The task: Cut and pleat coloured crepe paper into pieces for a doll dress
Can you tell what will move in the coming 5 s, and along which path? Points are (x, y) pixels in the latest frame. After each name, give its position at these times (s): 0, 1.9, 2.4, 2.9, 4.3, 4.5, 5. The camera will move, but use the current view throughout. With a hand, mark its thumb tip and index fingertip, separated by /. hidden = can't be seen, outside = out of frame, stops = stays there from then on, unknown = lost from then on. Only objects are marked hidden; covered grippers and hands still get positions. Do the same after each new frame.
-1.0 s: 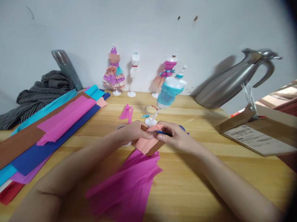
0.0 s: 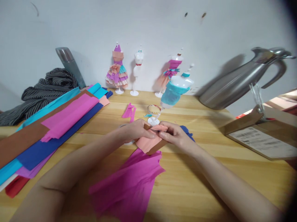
peach and brown paper stack: (150, 141) hidden (145, 136) (140, 122) (170, 142) (187, 129) (182, 124)
blue thread snips: hidden (163, 138) (160, 136) (157, 134) (179, 130) (203, 119) (193, 119)
small peach paper scrap: (159, 128) (155, 137) hidden hidden (118, 115) stops
right hand: (158, 133)/(153, 132) (155, 141)/(151, 139) (156, 138)/(155, 139) (157, 139)/(154, 137) (171, 139)/(183, 138) (189, 127)/(204, 128) (184, 123)/(195, 124)

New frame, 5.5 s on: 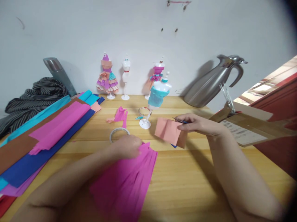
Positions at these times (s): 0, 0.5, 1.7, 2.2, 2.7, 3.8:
magenta crepe paper sheet: (128, 179) (119, 160) (126, 146) (134, 143) (139, 147) (147, 139)
peach and brown paper stack: (170, 132) (160, 136) (169, 141) stops
blue thread snips: (181, 121) (167, 128) (144, 158) (131, 166) stops
left hand: (137, 151)/(139, 153) (128, 131)/(126, 136) (138, 134)/(140, 133) unknown
right hand: (177, 129)/(182, 129) (164, 134)/(168, 135) (145, 168)/(136, 165) (153, 127)/(150, 129) (152, 127)/(154, 127) (161, 124)/(154, 116)

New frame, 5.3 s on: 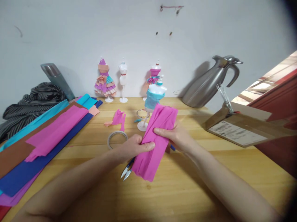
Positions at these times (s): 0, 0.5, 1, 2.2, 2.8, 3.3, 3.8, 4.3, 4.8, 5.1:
magenta crepe paper sheet: (155, 141) (154, 142) (147, 143) (151, 136) (147, 135) (152, 134) (145, 140) (141, 155) (133, 168) (137, 161)
right hand: (154, 129)/(154, 128) (153, 131)/(152, 128) (151, 125)/(152, 125) (162, 132)/(158, 127) (154, 127)/(152, 119) (169, 125)/(160, 115) (164, 127)/(157, 113) (157, 134)/(146, 126) (138, 159)/(132, 162) (141, 158)/(137, 164)

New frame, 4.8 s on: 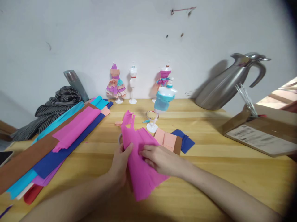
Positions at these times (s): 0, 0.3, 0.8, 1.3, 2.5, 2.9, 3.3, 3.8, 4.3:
magenta crepe paper sheet: (142, 165) (146, 159) (154, 154) (154, 162) (168, 142) (173, 156) (146, 148) (152, 152) (152, 157)
white tape roll: (125, 141) (125, 141) (125, 141) (125, 141) (125, 141) (109, 135) (103, 131) stops
left hand: (136, 143)/(136, 142) (142, 143)/(139, 144) (146, 150)/(144, 149) (134, 145)/(131, 151) (126, 125)/(126, 127) (113, 140)/(110, 144) (124, 162)/(129, 138) (139, 157)/(136, 157) (135, 151)/(129, 149)
right hand: (148, 158)/(141, 161) (150, 158)/(146, 163) (153, 143)/(152, 144) (150, 165)/(143, 153) (183, 135)/(183, 140) (200, 148)/(187, 150) (175, 161)/(160, 159) (168, 175)/(155, 148) (170, 166)/(161, 146)

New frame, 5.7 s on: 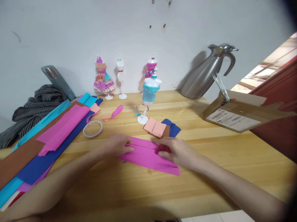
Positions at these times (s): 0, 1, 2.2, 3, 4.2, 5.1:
magenta crepe paper sheet: (148, 155) (150, 155) (145, 100) (140, 108) (147, 114) (147, 144)
left hand: (131, 149)/(126, 149) (129, 125)/(130, 123) (137, 102)/(138, 102) (142, 111)/(145, 111) (152, 123)/(151, 124) (157, 141)/(156, 142)
right hand: (160, 152)/(154, 143) (156, 148)/(159, 147) (152, 101)/(151, 96) (144, 108)/(145, 107) (146, 106)/(147, 109) (163, 121)/(164, 123)

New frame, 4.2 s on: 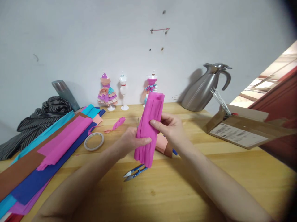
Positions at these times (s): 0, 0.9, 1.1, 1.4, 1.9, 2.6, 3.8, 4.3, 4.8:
magenta crepe paper sheet: (149, 129) (149, 160) (151, 156) (150, 155) (154, 153) (151, 155) (154, 135) (151, 146) (150, 147)
left hand: (154, 138)/(153, 139) (160, 157)/(159, 158) (161, 153)/(159, 152) (159, 154)/(157, 152) (155, 158)/(152, 158) (161, 158)/(158, 163) (157, 144)/(160, 141) (155, 151)/(155, 149) (153, 152)/(151, 150)
right hand: (148, 122)/(149, 124) (166, 134)/(166, 137) (165, 133)/(165, 134) (165, 134)/(163, 135) (171, 124)/(160, 128) (163, 137)/(163, 135) (155, 136)/(152, 137) (157, 133)/(157, 142) (155, 137)/(154, 141)

